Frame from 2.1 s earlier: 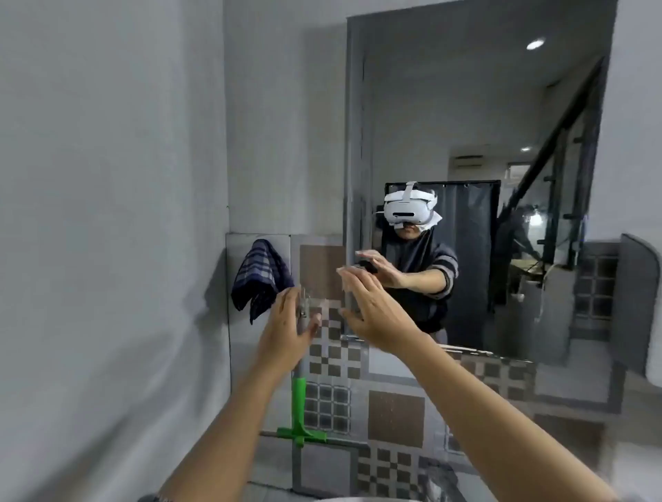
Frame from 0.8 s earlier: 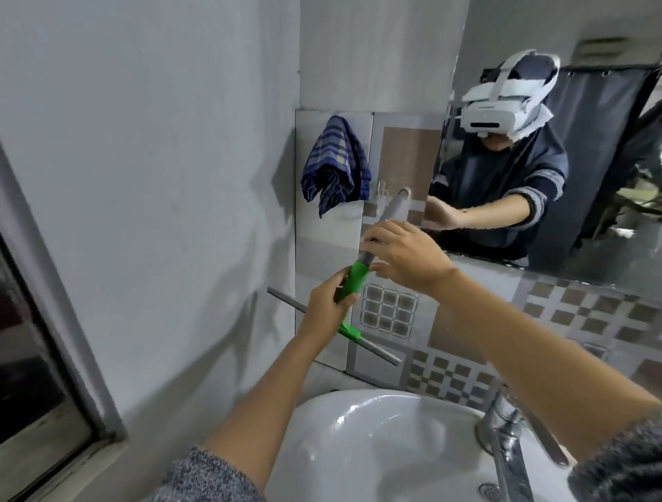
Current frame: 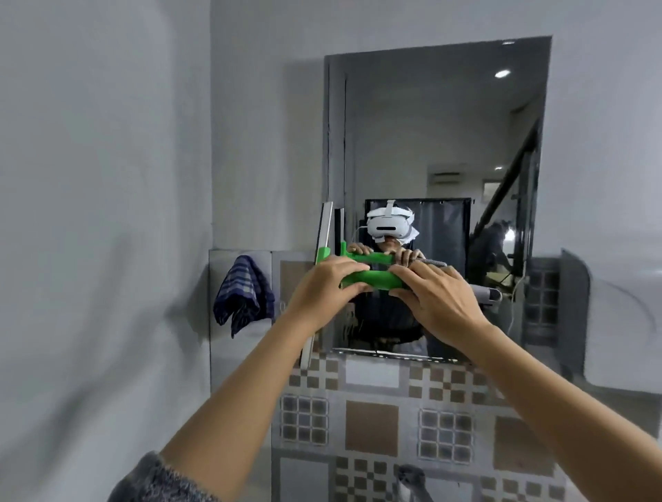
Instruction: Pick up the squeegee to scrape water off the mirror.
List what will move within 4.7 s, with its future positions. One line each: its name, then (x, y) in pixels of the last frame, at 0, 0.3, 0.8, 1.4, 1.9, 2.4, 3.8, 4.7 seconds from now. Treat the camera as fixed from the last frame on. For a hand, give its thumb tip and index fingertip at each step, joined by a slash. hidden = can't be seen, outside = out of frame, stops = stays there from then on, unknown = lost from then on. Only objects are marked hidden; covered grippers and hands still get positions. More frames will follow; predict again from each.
green and gray squeegee: (374, 279) (392, 188) (367, 117) (376, 111) (440, 111) (488, 114) (394, 195) (395, 206)
left hand: (367, 282)/(367, 259) (365, 194)/(348, 173) (343, 233)/(326, 217) (351, 243)/(332, 223) (348, 245)/(331, 226) (350, 245)/(332, 227) (340, 261)/(322, 223) (344, 266)/(325, 232)
right hand: (394, 286)/(396, 268) (413, 202)/(416, 186) (391, 123)/(377, 102) (398, 115)/(386, 93) (466, 116)/(457, 98) (522, 123)/(510, 106) (391, 205)/(408, 205) (408, 224)/(418, 199)

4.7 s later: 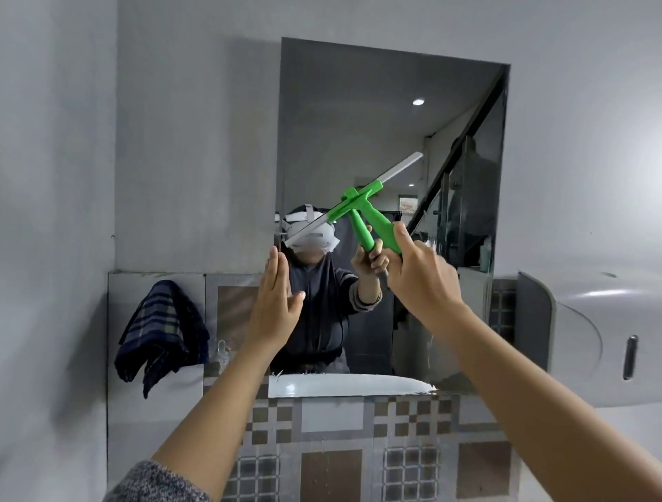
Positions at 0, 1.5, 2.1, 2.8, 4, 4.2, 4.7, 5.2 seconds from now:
green and gray squeegee: (381, 225) (476, 291) (422, 302) (353, 298) (368, 325) (390, 325) (471, 336) (455, 368)
left hand: (303, 291)/(280, 250) (296, 288)/(280, 248) (262, 236)/(264, 203) (273, 218)/(274, 185) (285, 230)/(278, 194) (300, 240)/(287, 198) (306, 241)/(288, 199) (302, 251)/(288, 206)
right hand: (389, 246)/(398, 216) (479, 317)/(492, 290) (408, 322)/(413, 322) (329, 313)/(360, 305) (372, 361)/(383, 330) (402, 358)/(407, 325) (481, 372)/(489, 339) (446, 393)/(455, 381)

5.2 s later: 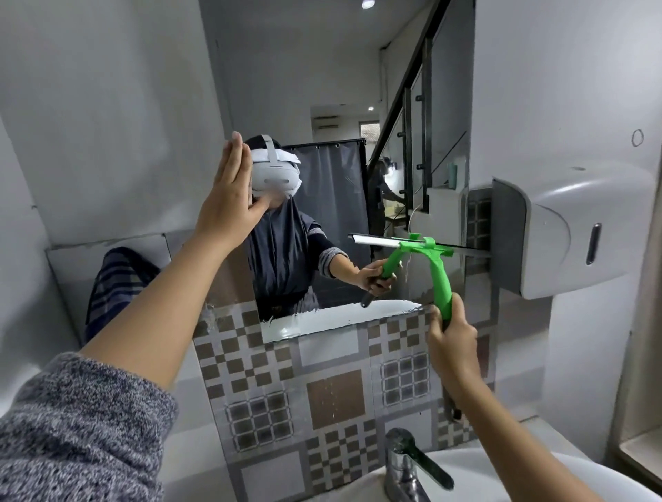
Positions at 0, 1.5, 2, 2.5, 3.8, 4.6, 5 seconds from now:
green and gray squeegee: (441, 283) (343, 353) (428, 318) (448, 334) (336, 392) (411, 376) (379, 350)
left hand: (269, 191)/(242, 140) (264, 236)/(244, 190) (277, 232)/(244, 190) (276, 232)/(245, 196) (263, 260)/(249, 216) (385, 375)/(397, 343) (359, 372)/(359, 339)
right hand: (434, 307)/(441, 295) (352, 383)/(359, 345) (442, 344)/(444, 315) (448, 361)/(452, 340) (327, 414)/(329, 413) (430, 399)/(412, 350) (405, 352)/(402, 312)

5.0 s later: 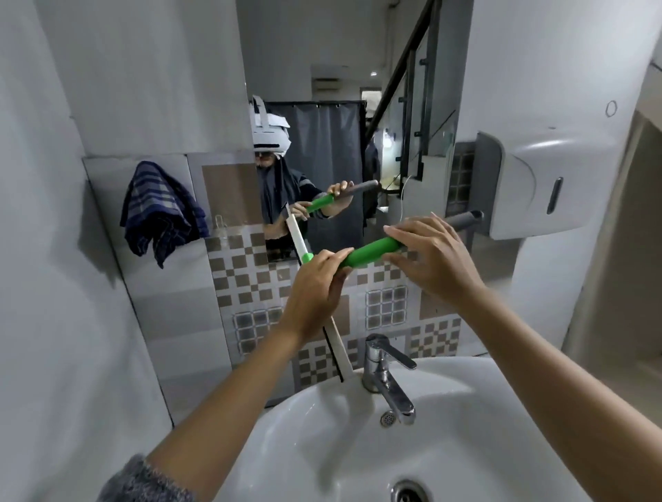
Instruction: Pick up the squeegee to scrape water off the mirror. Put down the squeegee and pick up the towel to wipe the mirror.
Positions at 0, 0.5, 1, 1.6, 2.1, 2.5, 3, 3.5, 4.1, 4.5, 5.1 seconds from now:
green and gray squeegee: (367, 254) (273, 283) (227, 325) (230, 335) (237, 326) stops
blue plaid towel: (161, 212) (161, 212) (161, 212) (161, 212) (161, 212) (161, 212) (150, 207) (278, 165) (381, 78) (373, 71) outside
left hand: (351, 265)/(352, 246) (268, 298)/(267, 283) (232, 355)/(221, 325) (238, 356)/(226, 332) (186, 292)/(166, 275) (190, 215)/(133, 190) (119, 199)/(110, 174) (253, 140)/(246, 107) (377, 52)/(383, 26) (328, 32)/(324, 9) (290, 86)/(277, 46)
right hand: (387, 255)/(388, 226) (281, 267)/(320, 232) (225, 319)/(235, 274) (228, 328)/(233, 288) (232, 259)/(235, 230) (179, 186)/(155, 157) (158, 168)/(133, 157) (292, 126)/(289, 95) (398, 54)/(408, 27) (375, 40)/(392, 6) outside

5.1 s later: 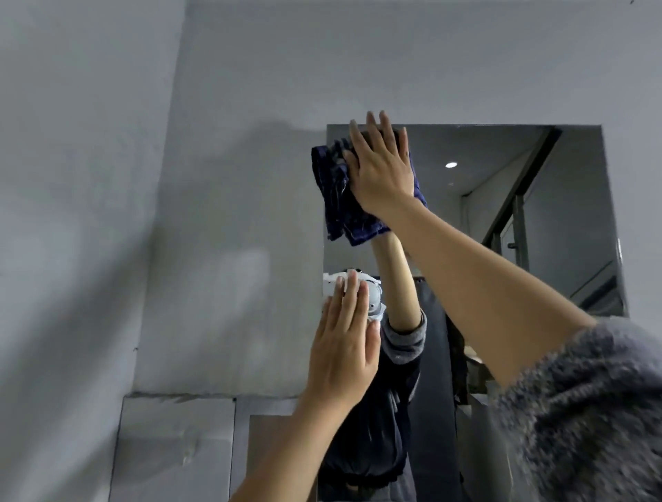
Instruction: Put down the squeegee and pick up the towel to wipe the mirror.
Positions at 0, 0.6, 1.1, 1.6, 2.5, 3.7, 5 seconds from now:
blue plaid towel: (360, 189) (520, 180) (455, 201) (386, 219) (429, 252) (479, 325) (433, 406)
left hand: (373, 322)/(361, 281) (375, 321)/(361, 281) (372, 340)/(362, 294) (364, 357)/(354, 312) (368, 373)/(349, 324) (332, 297)/(332, 263) (355, 297)/(342, 257)
right hand: (349, 147)/(354, 116) (529, 151)/(546, 111) (463, 162)/(488, 140) (343, 208)/(369, 150) (393, 222)/(446, 185) (473, 287)/(534, 276) (405, 372)/(462, 352)

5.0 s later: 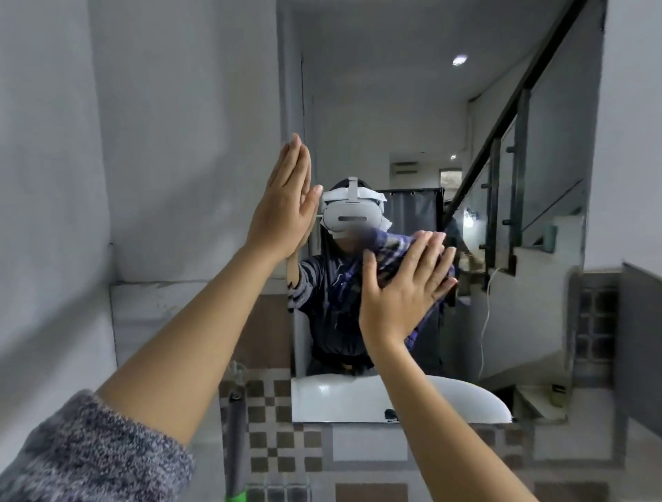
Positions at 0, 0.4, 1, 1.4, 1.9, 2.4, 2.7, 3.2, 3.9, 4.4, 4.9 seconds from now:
blue plaid towel: (391, 282) (370, 341) (490, 338) (349, 361) (480, 365) (440, 394) (329, 406) (320, 419) (321, 426) (317, 496) outside
left hand: (315, 182)/(300, 141) (316, 190)/(300, 149) (329, 230)/(311, 190) (323, 254)/(312, 211) (327, 252)/(311, 212) (331, 261)/(314, 223) (311, 305)/(306, 263) (298, 390)/(297, 380) (302, 400)/(302, 389) (284, 440)/(285, 427) outside
right hand: (363, 250)/(420, 231) (332, 353)/(327, 301) (496, 311)/(548, 317) (314, 342)/(351, 299) (450, 352)/(473, 303) (451, 372)/(500, 379) (304, 385)/(345, 351) (297, 404)/(325, 364) (298, 433)/(331, 367) (357, 455)/(364, 424) outside

